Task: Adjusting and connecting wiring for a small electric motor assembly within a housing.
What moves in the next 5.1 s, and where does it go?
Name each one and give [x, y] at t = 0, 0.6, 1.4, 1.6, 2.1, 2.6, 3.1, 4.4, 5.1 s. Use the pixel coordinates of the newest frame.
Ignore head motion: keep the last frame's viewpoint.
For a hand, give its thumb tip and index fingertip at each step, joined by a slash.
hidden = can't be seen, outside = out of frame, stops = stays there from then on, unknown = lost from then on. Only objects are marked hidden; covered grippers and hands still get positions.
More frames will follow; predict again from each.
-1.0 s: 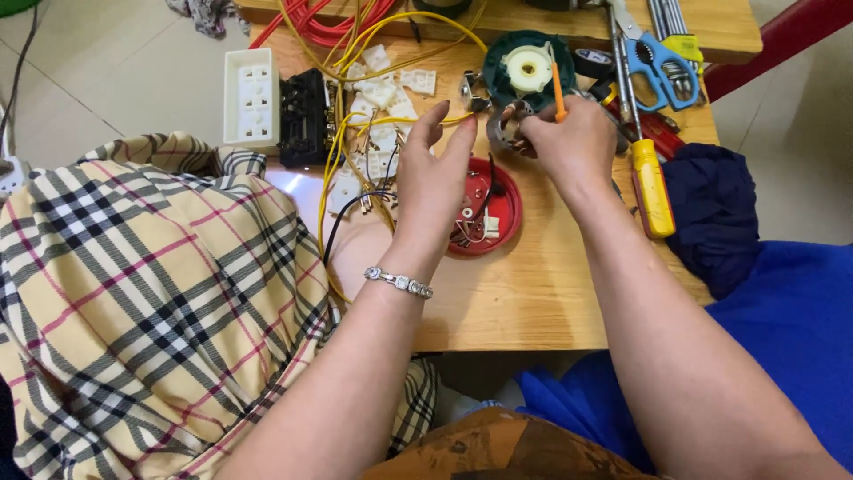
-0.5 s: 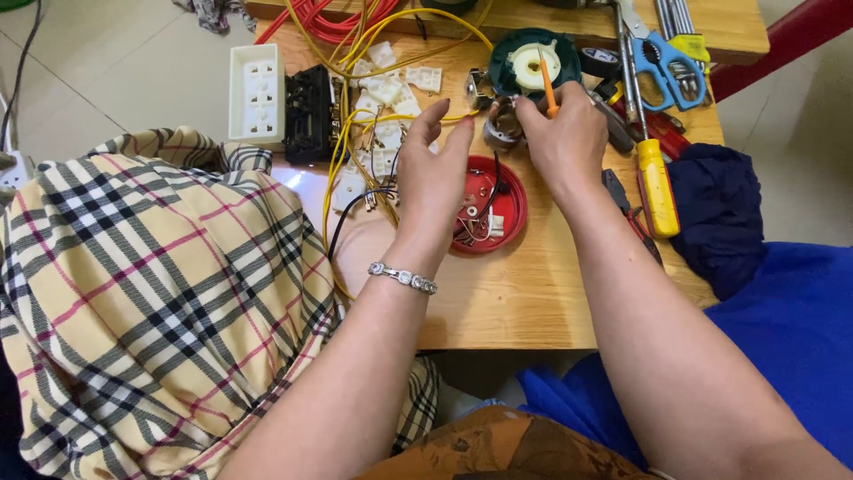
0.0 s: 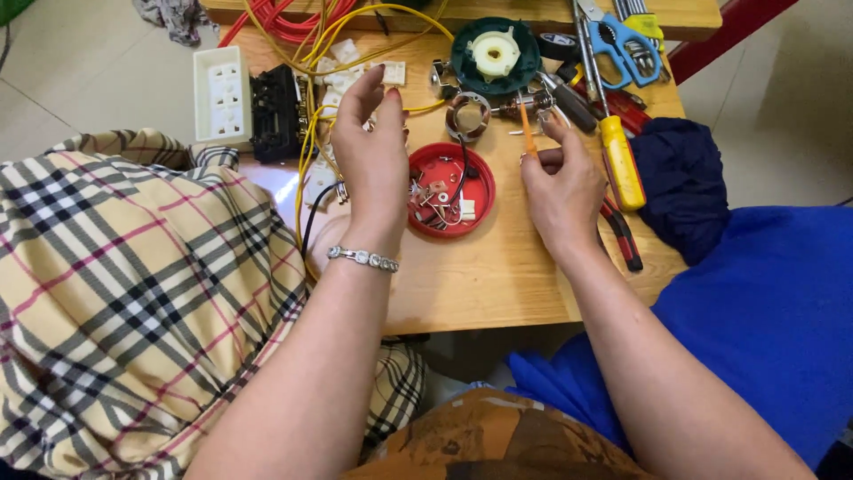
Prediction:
orange tester screwdriver: [528, 133] [516, 147] stops
red round housing with wires: [448, 191] [448, 191] [491, 166] [566, 130] [592, 113] [598, 106] [597, 122] [616, 132] [616, 132]
red and black pliers: [616, 224] [616, 224] [616, 224] [616, 224] [616, 224] [616, 224] [616, 224] [597, 248] [675, 198]
left hand: [392, 97]/[383, 70] [389, 104]/[383, 78] [395, 107]/[390, 83] [400, 110]/[398, 86] [417, 117]/[417, 97] [418, 119]/[418, 98] [419, 118]/[417, 97] [418, 131]/[419, 109] [437, 161]/[426, 136]
right hand: [532, 160]/[546, 130] [505, 143]/[536, 117] [540, 158]/[541, 150] [610, 141]/[608, 145] [628, 139]/[643, 121] [640, 130]/[646, 112] [637, 141]/[644, 122] [576, 248]/[599, 249] [656, 204]/[688, 195]

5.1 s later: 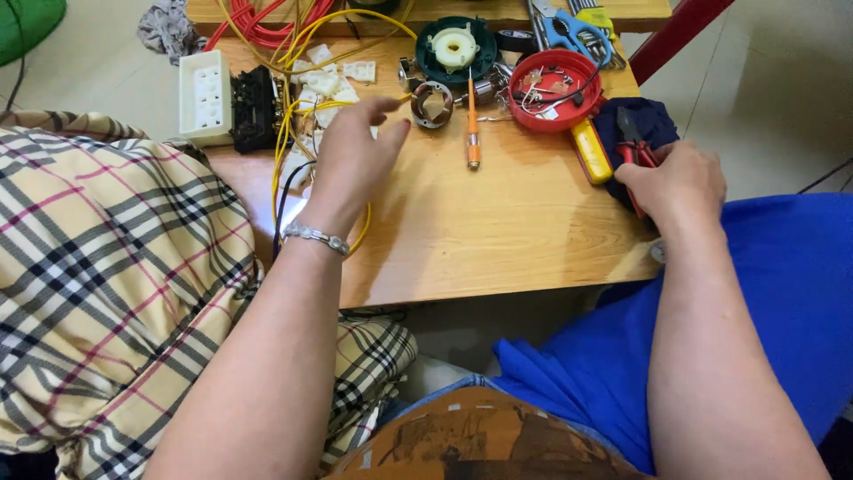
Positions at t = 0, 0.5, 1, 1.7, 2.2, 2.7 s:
yellow and black wire bundle: [289, 167] [289, 167] [289, 167] [289, 167] [354, 161] [361, 156]
left hand: [402, 125]/[394, 106] [433, 158]/[423, 141] [434, 141]/[436, 120] [427, 136]/[435, 124] [342, 132]/[304, 105] [346, 131]/[309, 107]
right hand: [626, 173]/[657, 164] [638, 140]/[656, 138] [534, 147]/[530, 139] [480, 194]/[475, 188] [471, 188]/[468, 186] [466, 184]/[472, 185]

